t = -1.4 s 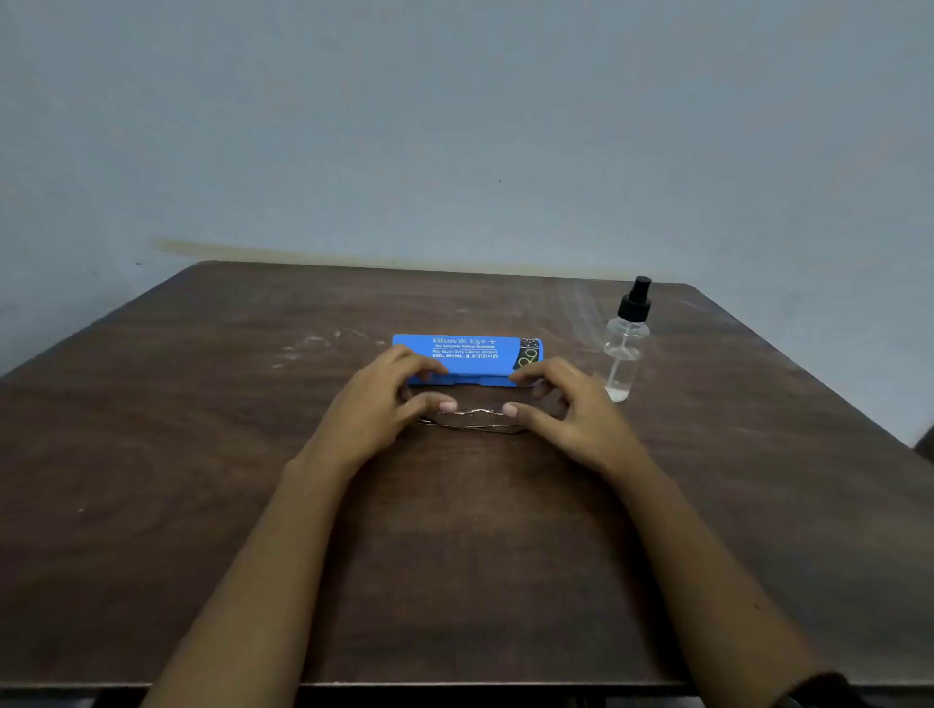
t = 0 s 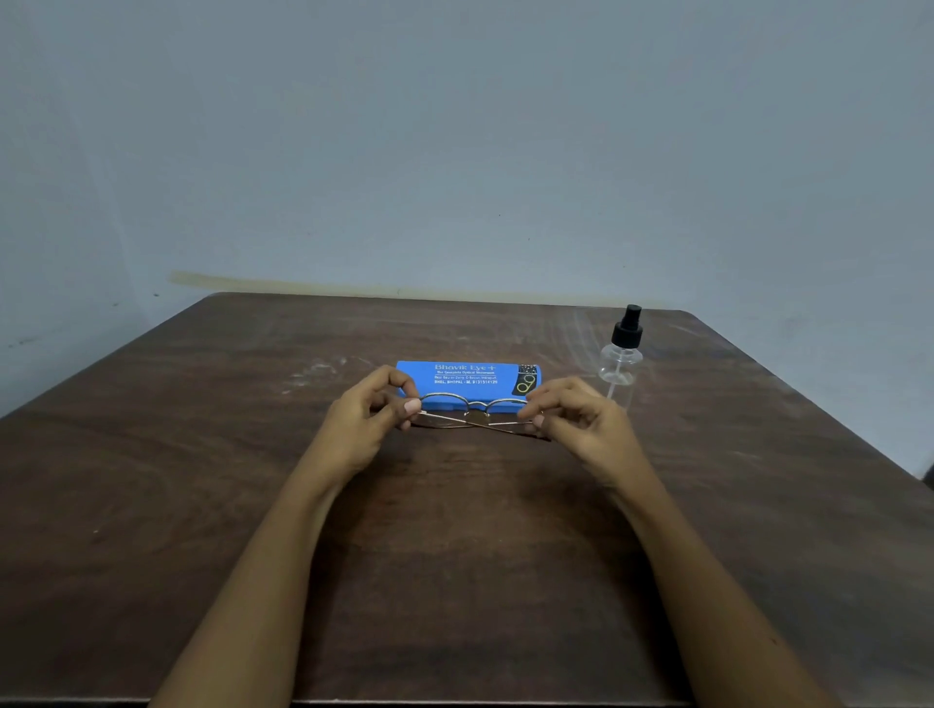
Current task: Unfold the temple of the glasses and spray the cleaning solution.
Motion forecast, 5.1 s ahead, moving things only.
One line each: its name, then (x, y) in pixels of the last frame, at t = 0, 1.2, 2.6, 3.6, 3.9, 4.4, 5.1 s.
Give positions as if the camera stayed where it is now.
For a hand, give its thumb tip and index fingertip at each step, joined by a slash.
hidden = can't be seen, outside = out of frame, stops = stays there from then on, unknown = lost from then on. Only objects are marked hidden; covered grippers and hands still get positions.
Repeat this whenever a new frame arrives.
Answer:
metal-framed glasses: (477, 407) (483, 439) (481, 428) (478, 426) (479, 425) (485, 421) (494, 428)
left hand: (427, 401)/(420, 400) (435, 430)/(437, 437) (423, 417)/(424, 416) (418, 411)/(417, 409) (418, 411)/(427, 407) (417, 407)/(431, 400) (427, 416)/(442, 413)
right hand: (535, 421)/(520, 415) (537, 439)/(527, 433) (527, 427)/(523, 422) (539, 410)/(547, 411) (543, 409)/(547, 406) (554, 406)/(554, 384) (586, 377)/(656, 331)

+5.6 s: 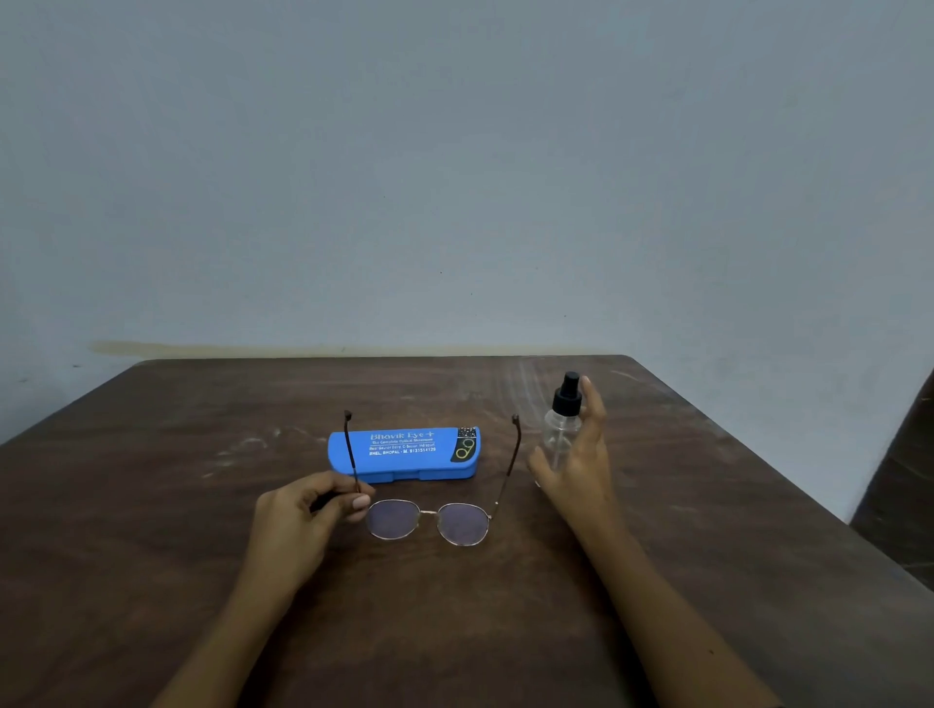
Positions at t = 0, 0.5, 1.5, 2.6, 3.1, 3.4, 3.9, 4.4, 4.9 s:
metal-framed glasses: (428, 512) (423, 505) (396, 484) (402, 478) (400, 474) (400, 475) (399, 476) (399, 475) (391, 464)
clear spray bottle with black cap: (560, 435) (579, 486) (424, 553) (486, 554) (484, 552) (483, 542) (484, 545) (482, 542) (464, 552)
left hand: (361, 496)/(374, 490) (350, 499)/(359, 497) (336, 476)/(340, 478) (327, 474)/(332, 475) (326, 474)/(331, 474) (325, 474)/(329, 473) (325, 473)/(329, 472) (325, 471)/(330, 471) (319, 463)/(324, 455)
right hand: (536, 447)/(576, 373) (553, 462)/(604, 391) (388, 529)/(378, 455) (455, 522)/(452, 452) (456, 525)/(444, 446) (446, 511)/(438, 446) (444, 512)/(438, 440) (437, 505)/(441, 440) (437, 524)/(417, 440)

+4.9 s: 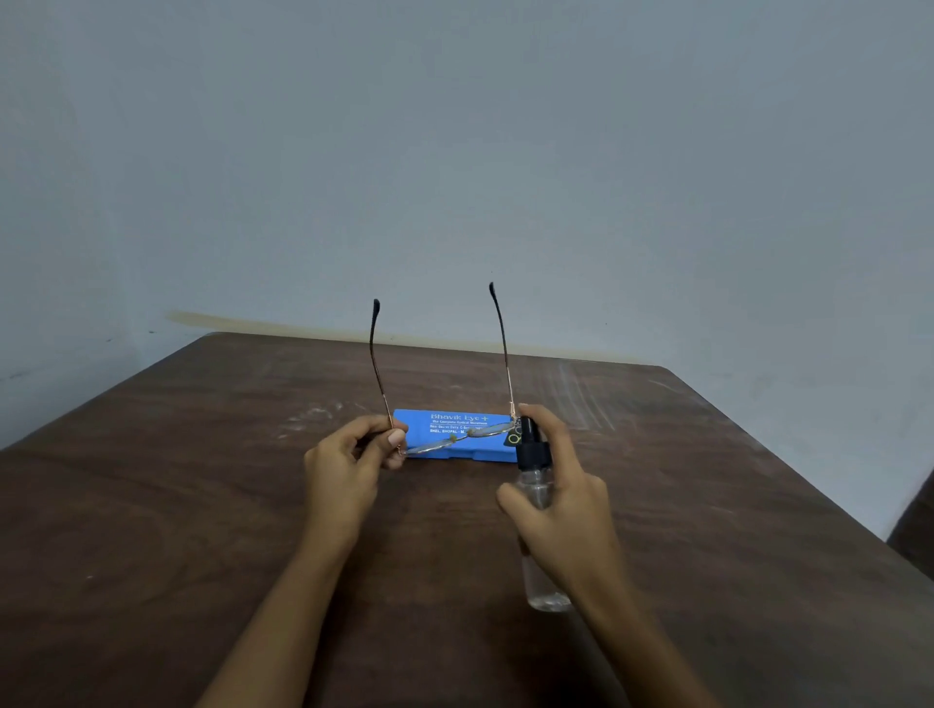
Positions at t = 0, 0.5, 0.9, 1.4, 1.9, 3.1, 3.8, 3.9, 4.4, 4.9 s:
metal-framed glasses: (460, 438) (455, 407) (442, 411) (443, 413) (452, 421) (445, 412) (453, 417) (455, 418) (455, 424) (463, 437)
clear spray bottle with black cap: (540, 512) (484, 497) (478, 497) (482, 505) (483, 508) (501, 496) (526, 489) (524, 487) (527, 487) (555, 454)
left hand: (395, 431)/(403, 423) (393, 428)/(400, 425) (381, 436)/(391, 432) (383, 441)/(393, 435) (391, 448)/(402, 440) (384, 454)/(398, 442) (389, 451)/(404, 441) (390, 451)/(404, 440) (391, 452)/(406, 445) (397, 450)/(412, 443)
right hand: (508, 491)/(503, 412) (458, 485)/(454, 403) (447, 487)/(444, 410) (450, 497)/(445, 419) (449, 496)/(448, 425) (471, 485)/(474, 405) (498, 472)/(508, 402) (495, 474)/(506, 395) (501, 473)/(518, 396) (536, 453)/(567, 368)

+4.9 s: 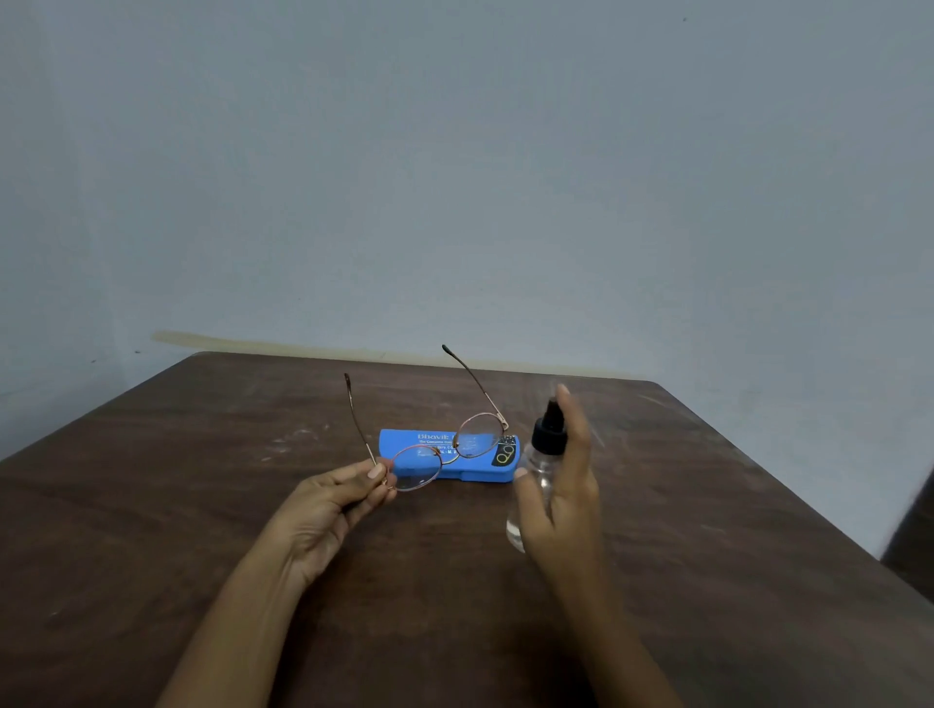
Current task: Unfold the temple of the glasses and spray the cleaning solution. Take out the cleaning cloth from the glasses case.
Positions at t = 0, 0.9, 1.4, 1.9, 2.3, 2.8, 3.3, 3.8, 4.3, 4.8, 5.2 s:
metal-framed glasses: (448, 458) (468, 482) (463, 486) (464, 487) (468, 490) (460, 485) (458, 489) stops
clear spray bottle with black cap: (539, 476) (600, 458) stops
left hand: (380, 472)/(395, 465) (398, 471)/(412, 455) (396, 471)/(408, 451) (396, 473)/(409, 452) (401, 490)/(416, 482) (392, 511)/(402, 489) (390, 519)/(402, 492) (387, 517)/(402, 497) (381, 517)/(399, 504) (357, 468)/(363, 444) (393, 449)/(379, 415)
right hand: (520, 475)/(549, 388) (588, 448)/(619, 391) (581, 443)/(636, 386) (533, 472)/(524, 448) (536, 488)/(536, 485) (535, 509)/(524, 499) (529, 517)/(515, 507) (525, 519)/(516, 508) (526, 516)/(517, 508) (551, 477)/(528, 459) (513, 452)/(499, 422)

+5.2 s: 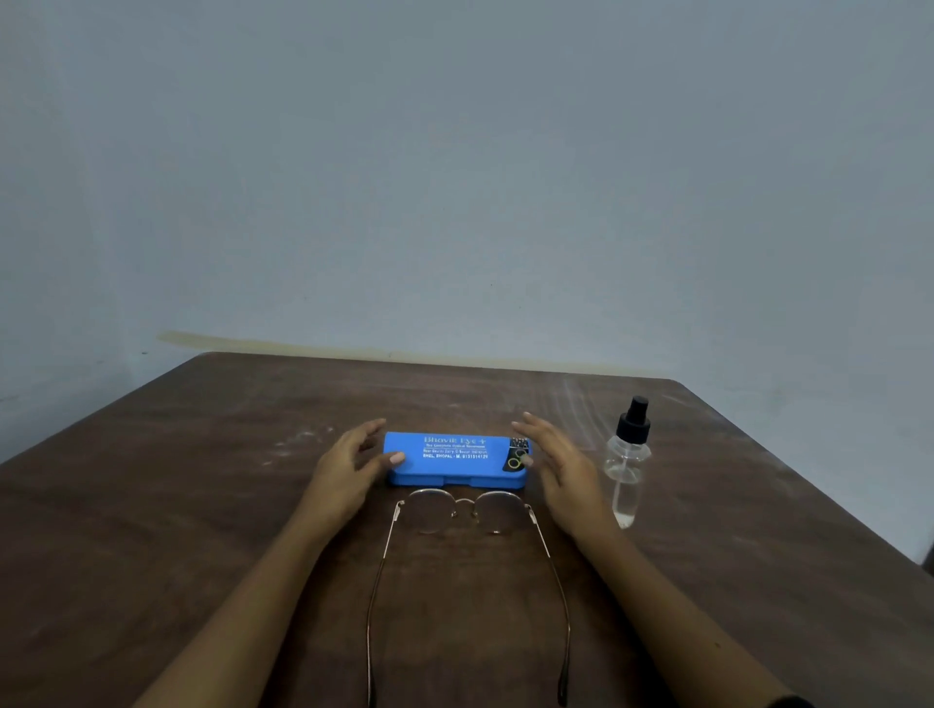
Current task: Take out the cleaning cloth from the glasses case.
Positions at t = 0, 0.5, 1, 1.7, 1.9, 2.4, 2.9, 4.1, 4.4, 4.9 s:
blue glasses case: (457, 458) (456, 452) (452, 450) (451, 450) (451, 451) (457, 446) stops
left hand: (399, 453)/(385, 416) (424, 465)/(399, 411) (423, 467)/(399, 412) (426, 469)/(399, 416) (425, 474)/(401, 413) (424, 473)/(391, 401) (422, 476)/(394, 408) (426, 475)/(408, 426) (426, 473)/(413, 428) (425, 474)/(423, 433)
right hand: (527, 457)/(512, 424) (486, 478)/(485, 428) (487, 466)/(481, 428) (499, 459)/(485, 432) (494, 451)/(483, 423) (514, 416)/(529, 411) (518, 402)/(525, 418) (514, 439)/(510, 444) (515, 440)/(513, 443) (503, 436)/(503, 432)

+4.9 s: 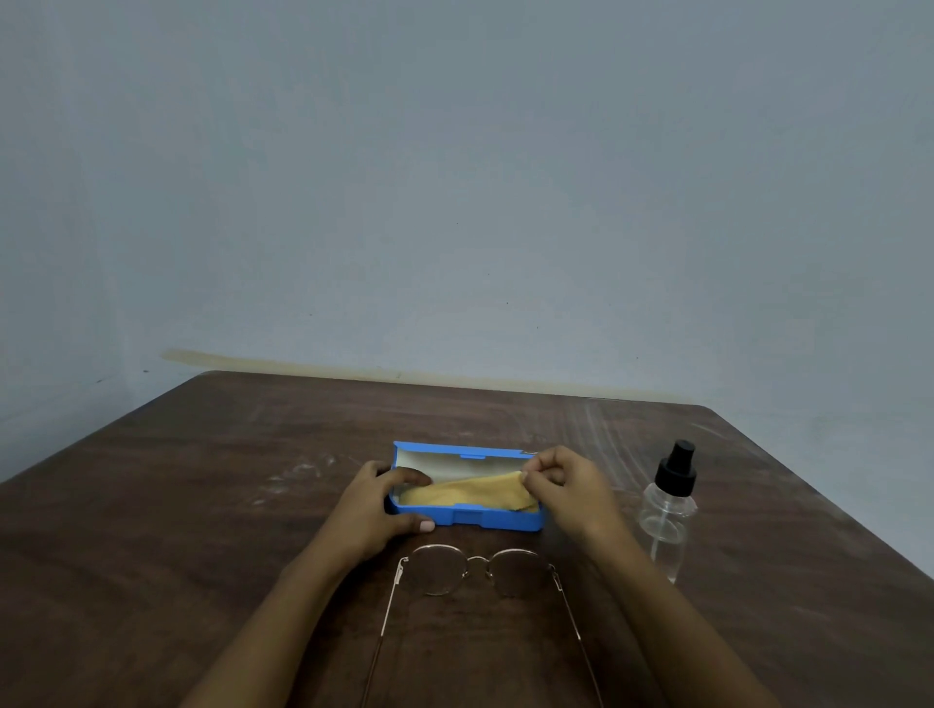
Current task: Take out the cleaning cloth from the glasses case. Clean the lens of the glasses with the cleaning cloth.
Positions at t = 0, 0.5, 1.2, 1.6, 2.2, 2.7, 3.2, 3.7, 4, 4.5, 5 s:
blue glasses case: (468, 489) (470, 492) (471, 514) stops
yellow cleaning cloth: (473, 492) (476, 484) (489, 462) (483, 458) (455, 458) (445, 471) (465, 456) (464, 471) (473, 478) (577, 496) (596, 529)
left hand: (432, 517)/(431, 469) (433, 518)/(430, 468) (438, 468)/(416, 439) (465, 464)/(466, 453) (438, 440)/(433, 456) (440, 432)/(448, 445) (453, 438)/(459, 422) (441, 440)/(440, 418) (447, 456)/(465, 440) (406, 493)/(421, 482) (402, 606)/(422, 564)
right hand: (520, 477)/(521, 473) (518, 459)/(504, 449) (525, 425)/(516, 422) (527, 418)/(520, 410) (488, 428)/(477, 418) (451, 461)/(433, 458) (469, 457)/(484, 423) (499, 478)/(458, 449) (488, 479)/(466, 448) (585, 480)/(568, 465) (599, 516)/(588, 503)

